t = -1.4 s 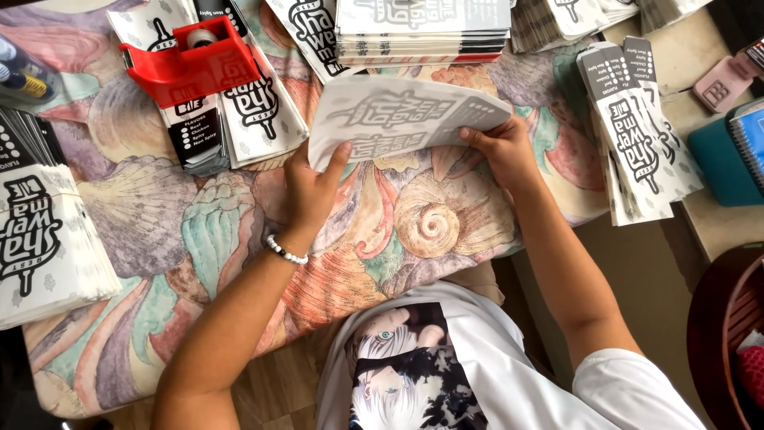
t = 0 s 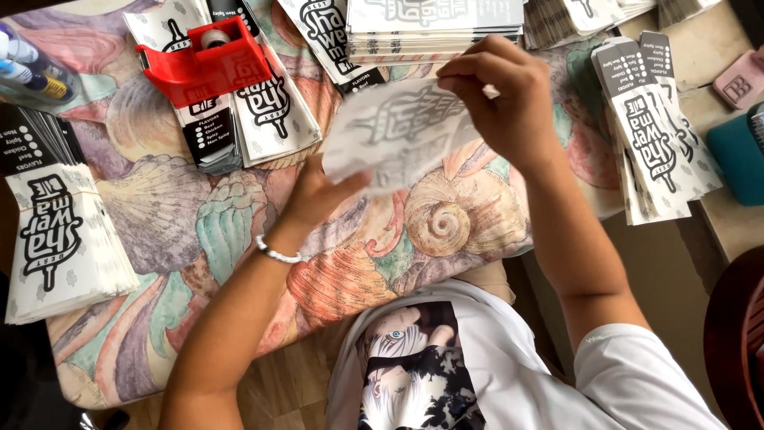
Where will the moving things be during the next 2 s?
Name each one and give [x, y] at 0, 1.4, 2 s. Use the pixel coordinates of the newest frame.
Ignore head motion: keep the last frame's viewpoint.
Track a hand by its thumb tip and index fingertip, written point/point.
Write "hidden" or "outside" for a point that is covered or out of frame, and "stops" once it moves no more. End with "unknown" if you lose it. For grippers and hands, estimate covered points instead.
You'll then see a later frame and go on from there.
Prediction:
white printed shawarma wrapper sheet: [400, 134] [408, 221] [408, 222]
left hand: [353, 170]/[370, 151] [357, 167]/[359, 159] [354, 167]/[354, 162]
right hand: [445, 71]/[445, 74] [400, 161]/[403, 162] [409, 164]/[406, 163]

